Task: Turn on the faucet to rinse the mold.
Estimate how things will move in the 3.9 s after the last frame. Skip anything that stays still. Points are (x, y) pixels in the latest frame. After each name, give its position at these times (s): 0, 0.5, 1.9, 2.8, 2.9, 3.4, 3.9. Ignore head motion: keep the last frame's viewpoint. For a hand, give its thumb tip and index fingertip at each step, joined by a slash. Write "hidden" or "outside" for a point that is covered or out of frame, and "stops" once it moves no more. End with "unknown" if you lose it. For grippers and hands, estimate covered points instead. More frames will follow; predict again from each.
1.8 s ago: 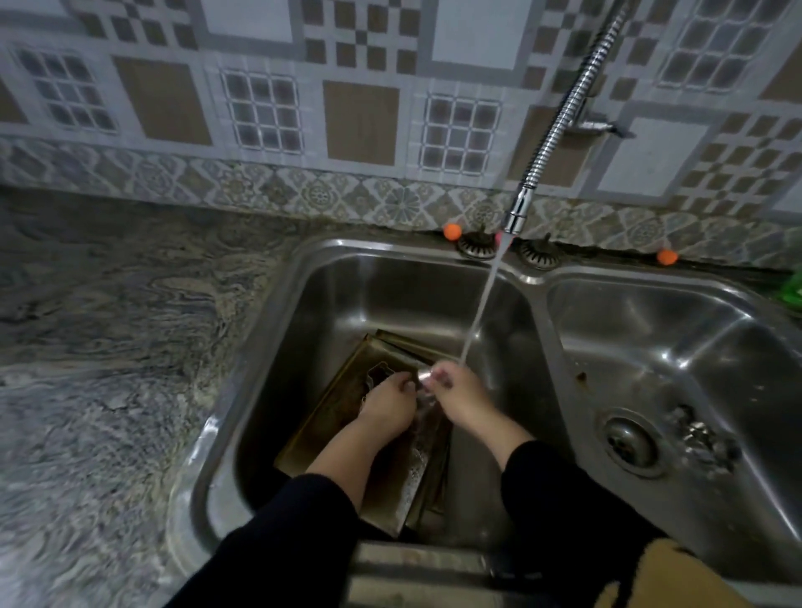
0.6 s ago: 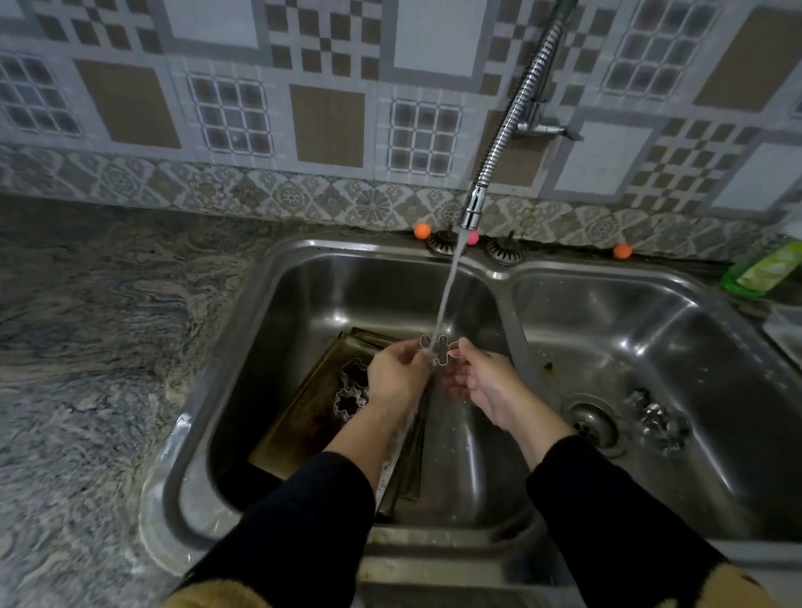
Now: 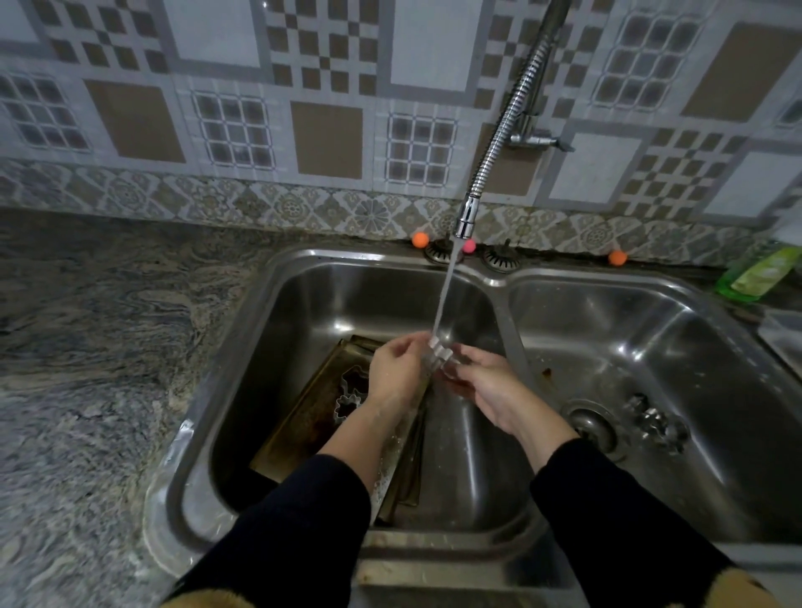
figure-shaped metal cookie cutter: (442, 355) (496, 338) (714, 426) hidden hidden hidden hidden
ridged star-shaped metal cookie cutter: (348, 409) (348, 409) (348, 409) (354, 410) (362, 408) (427, 365) (418, 366)
left hand: (425, 340)/(437, 336) (459, 352)/(461, 336) (553, 380)/(522, 336) (324, 433)/(322, 387) (334, 428)/(331, 395) (422, 350)/(427, 357) (408, 354)/(411, 350)
right hand: (446, 367)/(440, 350) (493, 358)/(492, 323) (621, 407)/(629, 398) (361, 422)/(359, 412) (364, 415)/(364, 415) (436, 359)/(426, 359) (427, 369)/(417, 357)

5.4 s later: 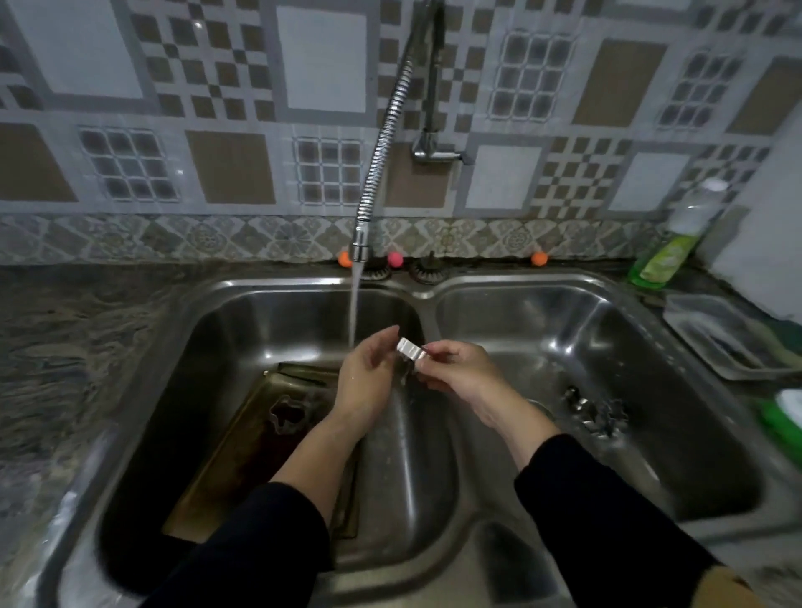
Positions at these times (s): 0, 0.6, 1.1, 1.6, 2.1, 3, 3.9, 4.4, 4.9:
ridged star-shaped metal cookie cutter: (411, 351) (597, 383) (583, 388) stops
wavy metal cookie cutter: (288, 415) (288, 415) (288, 415) (288, 415) (291, 422) (354, 408) (371, 384) (566, 395) (616, 434)
left hand: (394, 356)/(399, 330) (489, 389)/(448, 347) (487, 385)/(449, 340) (418, 413)/(397, 383) (286, 483)/(274, 438) (345, 390)/(348, 390) (347, 372)/(361, 359) (475, 383)/(445, 348) (485, 388)/(450, 343)
right hand: (413, 366)/(416, 352) (594, 383)/(597, 384) (581, 381)/(587, 373) (418, 382)/(410, 374) (310, 440)/(289, 411) (350, 394)/(347, 395) (362, 407)/(369, 361) (556, 402)/(564, 384) (617, 433)/(630, 425)

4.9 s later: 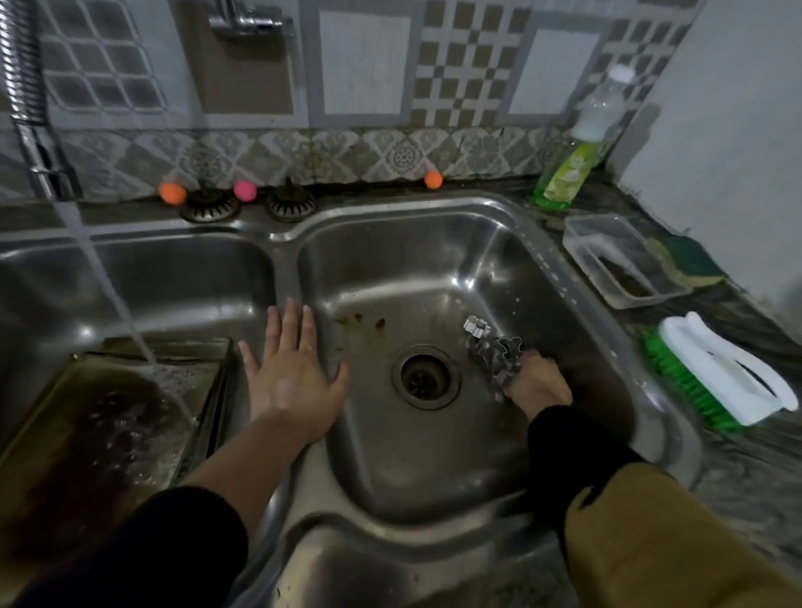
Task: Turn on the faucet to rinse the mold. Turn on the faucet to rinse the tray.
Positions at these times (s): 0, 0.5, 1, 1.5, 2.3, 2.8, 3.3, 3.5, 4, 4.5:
stained rectangular baking tray: (90, 461) (90, 461) (90, 461) (103, 470) (146, 445) (75, 393) (55, 373) (49, 366) outside (102, 322)
left hand: (344, 352)/(300, 300) (339, 358)/(302, 304) (116, 447)/(118, 399) (82, 463)/(68, 418) (183, 345)/(182, 306) (171, 407)/(129, 330) outside outside (83, 348)/(92, 274) (87, 306)/(66, 267)
right hand: (508, 374)/(523, 362) (426, 359)/(434, 338) (149, 453)/(164, 416) (139, 438)/(180, 397) (176, 329)/(192, 305) (157, 290)/(172, 256) (126, 273)/(143, 232) (95, 275)/(165, 237) (88, 204)/(164, 136) (184, 178)/(221, 130)

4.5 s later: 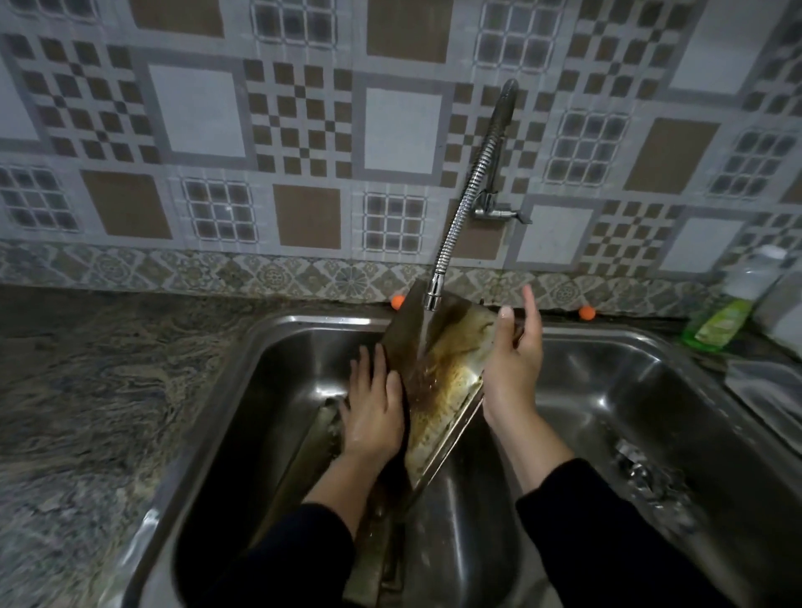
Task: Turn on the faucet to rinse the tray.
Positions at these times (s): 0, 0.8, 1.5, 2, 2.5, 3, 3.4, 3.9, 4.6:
stained rectangular baking tray: (429, 382) (510, 291) (655, 360) (592, 466) (567, 499) (574, 501) stops
stained rectangular baking tray: (320, 489) (320, 489) (320, 489) (320, 489) (320, 489) (320, 489) (320, 489) (345, 501) (353, 493)
left hand: (391, 372)/(374, 344) (456, 395)/(491, 322) (587, 370)/(585, 326) (537, 460)/(502, 408) (529, 449)/(501, 404) (537, 449)/(501, 407) (391, 483)/(377, 438) (342, 509)/(318, 463) (361, 492)/(344, 459)
right hand: (508, 306)/(525, 281) (571, 226)/(578, 221) (656, 359)/(682, 335) (611, 457)/(626, 422) (587, 496)/(601, 461) (566, 443)/(573, 410) (419, 462)/(416, 438) (374, 494)/(393, 478) (386, 449)/(398, 423)

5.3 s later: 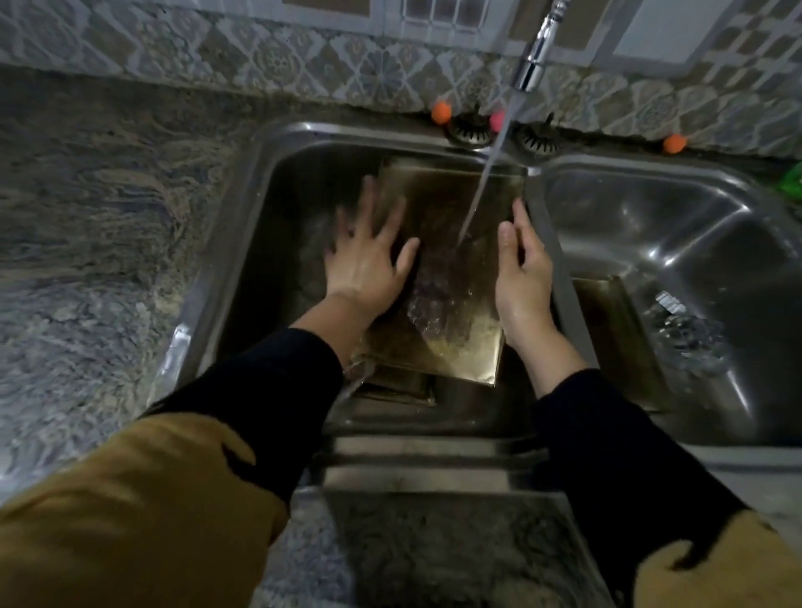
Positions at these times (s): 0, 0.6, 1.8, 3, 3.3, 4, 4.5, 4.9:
stained rectangular baking tray: (439, 273) (456, 218) (486, 195) (768, 183) (691, 270) (601, 342) (620, 334) (620, 334)
left hand: (410, 237)/(400, 192) (385, 193)/(377, 166) (425, 197)/(402, 167) (680, 210)/(680, 146) (617, 291)/(574, 249) (602, 313)/(567, 257) (607, 315)/(567, 260) (466, 311)/(449, 273)
right hand: (506, 223)/(519, 198) (412, 276)/(410, 225) (608, 103)/(596, 97) (742, 214)/(789, 174) (711, 279)/(748, 240) (622, 347)/(645, 317) (623, 310)/(637, 276) (515, 271)/(512, 242)

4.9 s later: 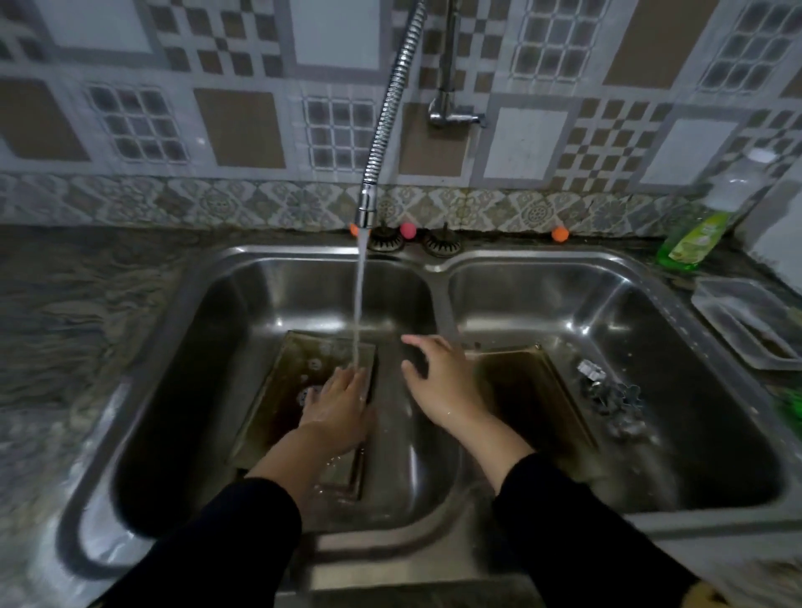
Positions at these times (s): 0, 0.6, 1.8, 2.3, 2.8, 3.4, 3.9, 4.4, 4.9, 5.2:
stained rectangular baking tray: (305, 407) (312, 411) (334, 371) (359, 376) (323, 358) (318, 325) (354, 344) (404, 283) (525, 177) (564, 291)
left hand: (375, 398)/(363, 363) (290, 409)/(278, 380) (316, 369)/(288, 334) (373, 320)/(365, 289) (287, 311)/(253, 274) (340, 347)/(338, 295) (372, 267)/(361, 228) (401, 338)/(379, 284) (446, 296)/(476, 236) (515, 306)/(513, 259)
right hand: (403, 360)/(403, 333) (342, 410)/(364, 382) (369, 338)/(389, 298) (407, 322)/(412, 295) (379, 317)/(394, 287) (338, 254)/(412, 230) (419, 255)/(439, 219) (496, 198)/(483, 183) (600, 81)/(623, 75) (581, 295)/(603, 270)

